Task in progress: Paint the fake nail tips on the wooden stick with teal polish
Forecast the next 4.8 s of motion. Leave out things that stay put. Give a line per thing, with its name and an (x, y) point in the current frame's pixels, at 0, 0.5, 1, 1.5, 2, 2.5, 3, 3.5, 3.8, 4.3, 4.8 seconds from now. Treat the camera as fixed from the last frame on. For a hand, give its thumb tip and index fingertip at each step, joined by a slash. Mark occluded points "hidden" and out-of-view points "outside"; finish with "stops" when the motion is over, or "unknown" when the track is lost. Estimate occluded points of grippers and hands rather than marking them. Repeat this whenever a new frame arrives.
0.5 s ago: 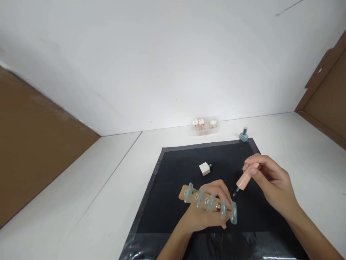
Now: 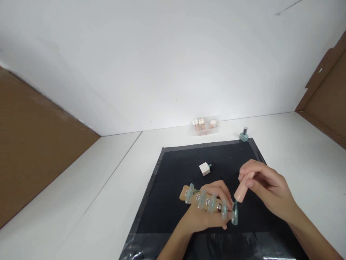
nail polish brush with pink cap: (244, 187) (245, 179) (250, 168) (253, 169) (252, 169) (240, 180) (244, 200) (246, 201) (246, 203) (246, 203) (251, 183)
left hand: (238, 231)/(232, 216) (238, 224)/(229, 212) (233, 207)/(219, 192) (236, 219)/(224, 207) (233, 217)/(222, 205) (232, 213)/(221, 203) (233, 212)/(221, 203) (235, 217)/(222, 204) (234, 216)/(223, 204) (234, 216)/(222, 205) (229, 210)/(218, 203)
right hand: (245, 176)/(241, 176) (249, 169)/(245, 168) (257, 156)/(254, 157) (261, 159)/(257, 159) (260, 164)/(255, 164) (236, 183)/(232, 194) (232, 188)/(233, 199) (231, 190)/(231, 202) (232, 190)/(232, 203) (232, 191)/(236, 207) (243, 172)/(238, 177)

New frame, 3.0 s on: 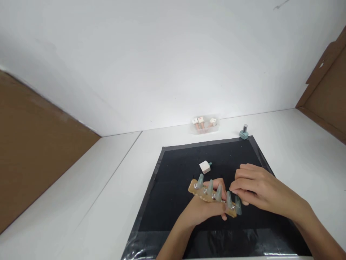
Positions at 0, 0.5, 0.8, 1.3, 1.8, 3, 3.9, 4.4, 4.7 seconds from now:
nail polish brush with pink cap: (245, 198) (247, 199) (248, 201) (247, 202) (252, 181) (249, 177) (244, 187) (245, 192) (245, 190)
left hand: (234, 211)/(222, 201) (236, 215)/(223, 202) (235, 214)/(224, 203) (235, 214)/(223, 203) (230, 208)/(219, 202) (227, 200)/(218, 198) (228, 206)/(219, 205) stops
right hand: (233, 186)/(234, 197) (232, 189)/(232, 200) (232, 188)/(233, 202) (233, 189)/(237, 205) (244, 170)/(239, 175) (253, 170)/(246, 173) (249, 182)/(241, 184) (251, 187)/(241, 189) (252, 185)/(243, 189)

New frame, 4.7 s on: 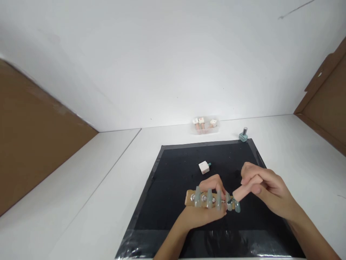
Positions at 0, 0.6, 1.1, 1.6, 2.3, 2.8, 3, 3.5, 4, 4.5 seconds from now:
wooden stick with teal fake nail tips: (212, 200) (213, 199) (213, 200) (212, 200) (211, 203) (212, 200) (210, 200) (202, 217) (214, 212) (207, 183)
nail polish brush with pink cap: (246, 188) (248, 191) (249, 179) (249, 192) (249, 189) (260, 164) (262, 155) (246, 184) (275, 183) (251, 166)
left hand: (227, 205)/(220, 204) (227, 204)/(220, 204) (229, 206)/(221, 205) (230, 209)/(220, 205) (233, 220)/(216, 208) (229, 213)/(221, 203) (234, 214)/(222, 199) (235, 230)/(210, 202) (202, 238)/(196, 194) (192, 183)/(192, 173)
right hand: (253, 184)/(244, 188) (256, 188)/(245, 190) (256, 178)/(246, 180) (259, 189)/(247, 191) (259, 182)/(245, 187) (274, 157)/(258, 161) (272, 154)/(256, 153) (240, 223)/(240, 186) (267, 233)/(266, 182) (250, 195)/(248, 166)

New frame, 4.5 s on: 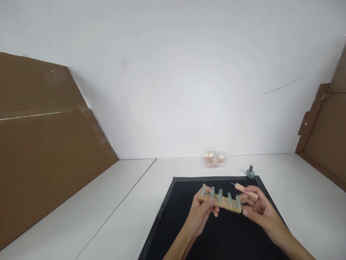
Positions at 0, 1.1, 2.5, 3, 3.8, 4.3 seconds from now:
wooden stick with teal fake nail tips: (221, 200) (226, 198) (232, 200) stops
nail polish brush with pink cap: (245, 191) (232, 181) (234, 181) (233, 184) (233, 184) (235, 181)
left hand: (213, 197)/(211, 195) (219, 192)/(219, 194) (226, 195)/(225, 195) stops
right hand: (245, 207)/(244, 192) (232, 180)/(230, 183) (233, 180)/(233, 185) (234, 182)/(233, 187) (233, 181)/(233, 187) (234, 179)/(232, 183)

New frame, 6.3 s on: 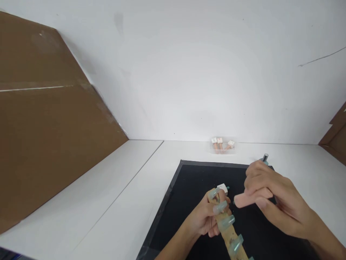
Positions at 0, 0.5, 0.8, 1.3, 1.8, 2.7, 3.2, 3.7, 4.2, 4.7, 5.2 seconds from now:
wooden stick with teal fake nail tips: (227, 227) (224, 229) (223, 233) (228, 242) (233, 246) (233, 247) (234, 246) (232, 245) (233, 242) (233, 245) (232, 248)
nail polish brush with pink cap: (250, 197) (246, 199) (250, 199) (251, 199) (249, 208) (249, 213) (253, 205) (252, 209) (247, 213) (253, 208) (252, 209)
left hand: (221, 208)/(219, 210) (221, 207)/(221, 212) (221, 213)/(221, 216) (221, 222)/(223, 223) (229, 230)/(228, 229) (232, 231)/(229, 232) (231, 230)/(230, 230) (230, 229)/(228, 229) (233, 227)/(229, 227) (232, 228)/(230, 229) (229, 230)/(230, 230)
right hand: (247, 197)/(245, 208) (244, 195)/(244, 208) (245, 195)/(245, 207) (249, 195)/(248, 208) (248, 199)/(254, 218) (248, 203)/(253, 219) (248, 197)/(255, 219) (246, 200)/(253, 217) (244, 203)/(251, 221) (249, 198)/(257, 215) (248, 199)/(256, 223)

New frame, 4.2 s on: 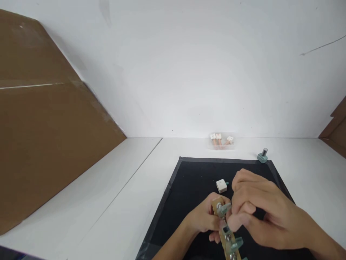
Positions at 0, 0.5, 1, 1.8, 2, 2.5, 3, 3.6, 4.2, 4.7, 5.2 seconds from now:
wooden stick with teal fake nail tips: (228, 242) (227, 246) (226, 249) (213, 237) (222, 230) (213, 236) (219, 249) (223, 256) (228, 256) (229, 258) outside
nail polish brush with pink cap: (241, 217) (248, 210) (246, 212) (251, 212) (251, 212) (252, 214) (250, 212) (242, 214) (246, 209) (244, 213) (249, 209)
left hand: (228, 227)/(224, 226) (227, 228)/(225, 228) (223, 231)/(225, 230) (211, 209)/(211, 209) (202, 197)/(216, 199) (204, 213)/(210, 210) (210, 223)/(217, 218) (220, 221)/(223, 222) (230, 223)/(230, 222) (230, 226)/(230, 223) (227, 229)/(229, 227)
right hand: (238, 206)/(245, 225) (244, 199)/(251, 219) (242, 200)/(250, 227) (245, 197)/(255, 226) (245, 195)/(256, 226) (246, 197)/(256, 224) (245, 200)/(254, 220) (239, 205)/(244, 223) (242, 200)/(250, 218) (242, 205)/(245, 216) (243, 199)/(255, 221)

